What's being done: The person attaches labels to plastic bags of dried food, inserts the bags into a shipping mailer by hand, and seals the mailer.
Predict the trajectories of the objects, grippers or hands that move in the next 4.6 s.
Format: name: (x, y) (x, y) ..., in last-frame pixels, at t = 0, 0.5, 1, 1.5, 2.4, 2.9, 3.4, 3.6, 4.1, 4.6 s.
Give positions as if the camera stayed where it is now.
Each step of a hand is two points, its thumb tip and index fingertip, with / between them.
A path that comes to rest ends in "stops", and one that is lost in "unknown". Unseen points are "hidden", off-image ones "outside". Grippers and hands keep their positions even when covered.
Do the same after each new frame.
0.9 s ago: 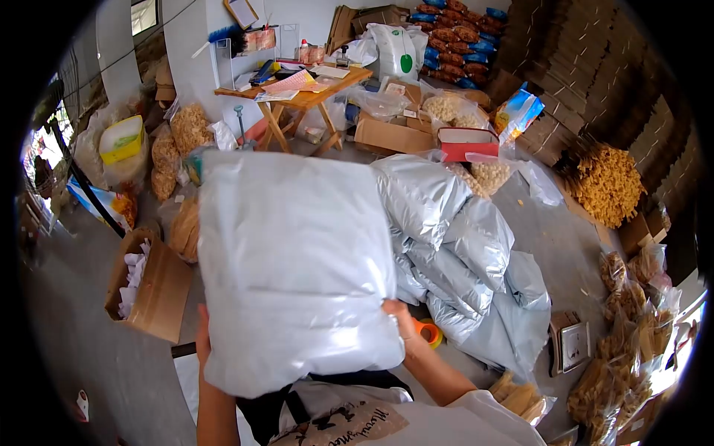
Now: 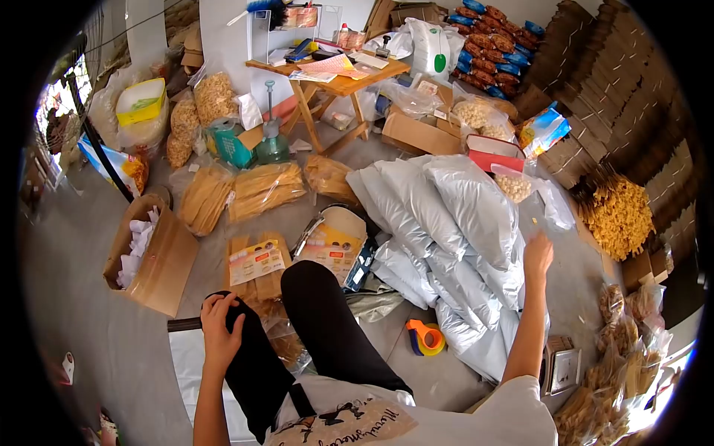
clear labeled bag of dried tofu strips: (259, 270) (259, 270) (247, 288) (253, 284) (251, 274) (244, 265) (245, 261) (241, 247) (236, 245) (230, 244)
left hand: (241, 318)/(235, 296) (330, 347)/(318, 308) (278, 327)/(283, 331) (269, 335)/(244, 344) (236, 310)/(224, 312) (286, 317)/(286, 296) (284, 323)/(286, 297) (280, 332)/(286, 307) (287, 305)/(281, 285) (270, 289)/(269, 288)
right hand: (532, 234)/(537, 231) (274, 332)/(284, 336) (290, 305)/(293, 297) (286, 317)/(292, 312) (286, 265)/(283, 265) (278, 253)/(273, 254) (272, 242)/(271, 243) (265, 217)/(263, 220) (256, 221)/(253, 225) (250, 218)/(247, 226)

